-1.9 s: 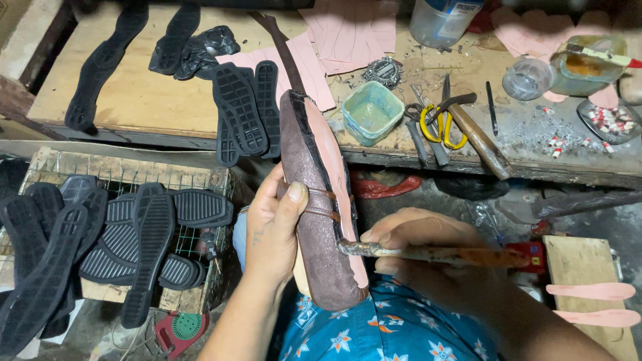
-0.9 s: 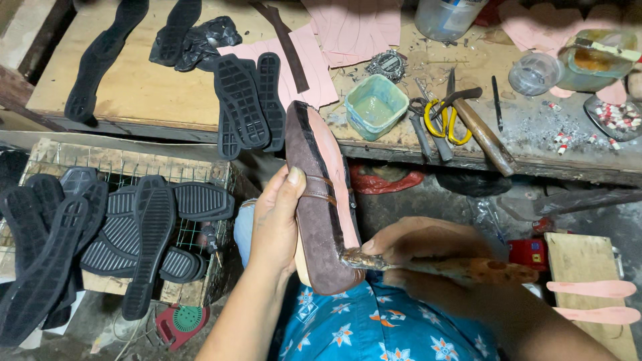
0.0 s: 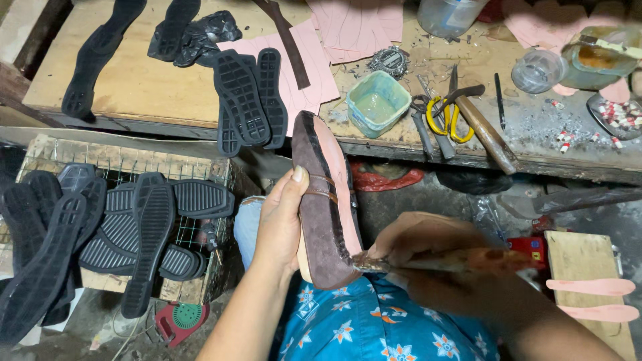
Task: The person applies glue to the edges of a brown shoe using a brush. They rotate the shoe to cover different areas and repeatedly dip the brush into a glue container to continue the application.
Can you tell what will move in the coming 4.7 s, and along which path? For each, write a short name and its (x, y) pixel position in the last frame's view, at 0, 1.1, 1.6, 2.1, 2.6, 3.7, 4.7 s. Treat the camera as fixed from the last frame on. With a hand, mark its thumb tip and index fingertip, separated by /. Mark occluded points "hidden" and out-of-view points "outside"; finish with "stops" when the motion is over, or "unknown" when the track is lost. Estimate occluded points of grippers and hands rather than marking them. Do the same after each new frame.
brown shoe on a last: (324, 203) (282, 240) (271, 241) (271, 208) (355, 125) (351, 154) (369, 210)
glue brush with orange-tipped handle: (441, 262) (386, 84) (417, 64) (468, 95) (496, 184) (516, 252) (548, 238)
left hand: (298, 171)/(319, 168) (227, 247)/(251, 233) (253, 277)/(229, 235) (277, 269)/(228, 210) (356, 212)/(301, 169) (367, 241)/(330, 182) (375, 275)/(351, 190)
right hand: (396, 278)/(395, 264) (378, 96)/(386, 84) (402, 75)/(409, 72) (470, 89)/(451, 95) (463, 198)/(465, 164) (456, 257)/(474, 229) (476, 250)/(499, 220)

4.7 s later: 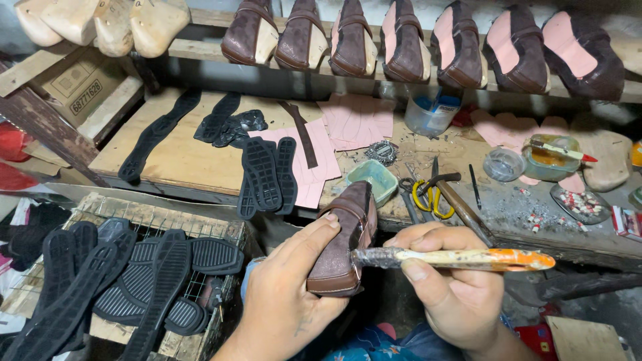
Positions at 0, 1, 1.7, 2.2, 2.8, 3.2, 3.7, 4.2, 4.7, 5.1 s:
brown shoe on a last: (343, 237) (338, 254) (334, 267) (350, 279) (354, 287) (356, 289) (355, 287) (352, 287) (351, 281) (348, 269)
glue brush with orange-tipped handle: (451, 259) (443, 278) (427, 278) (426, 257) (424, 256) (414, 263) (413, 251) (408, 259) (427, 257) (423, 261)
left hand: (347, 284)/(331, 222) (352, 297)/(332, 227) (343, 296)/(332, 234) (341, 286)/(336, 237) (338, 275)/(336, 236) (332, 267)/(335, 235) (334, 266)/(336, 233) (330, 264)/(332, 234) (336, 273)/(335, 233) (343, 275)/(334, 229)
right hand: (413, 269)/(422, 246) (402, 284)/(406, 263) (390, 283)/(394, 262) (391, 262)/(396, 244) (390, 262)/(394, 244) (383, 268)/(387, 250) (383, 255)/(386, 236) (378, 266)/(381, 246) (390, 269)/(393, 251) (389, 262)/(392, 242)

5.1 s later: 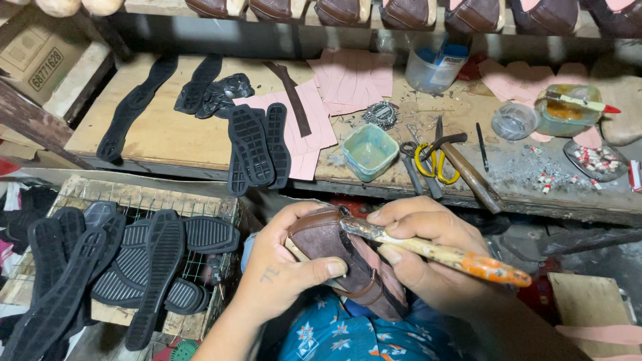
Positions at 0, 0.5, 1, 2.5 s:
brown shoe on a last: (346, 259) (341, 252) (348, 266) (427, 242)
glue brush with orange-tipped handle: (433, 252) (429, 269) (424, 266) (547, 267)
left hand: (339, 267)/(328, 212) (339, 262)/(322, 209) (337, 263)/(326, 213) (423, 203)/(423, 168)
right hand: (393, 252)/(396, 231) (382, 262)/(392, 240) (379, 260)/(388, 239) (479, 226)/(510, 205)

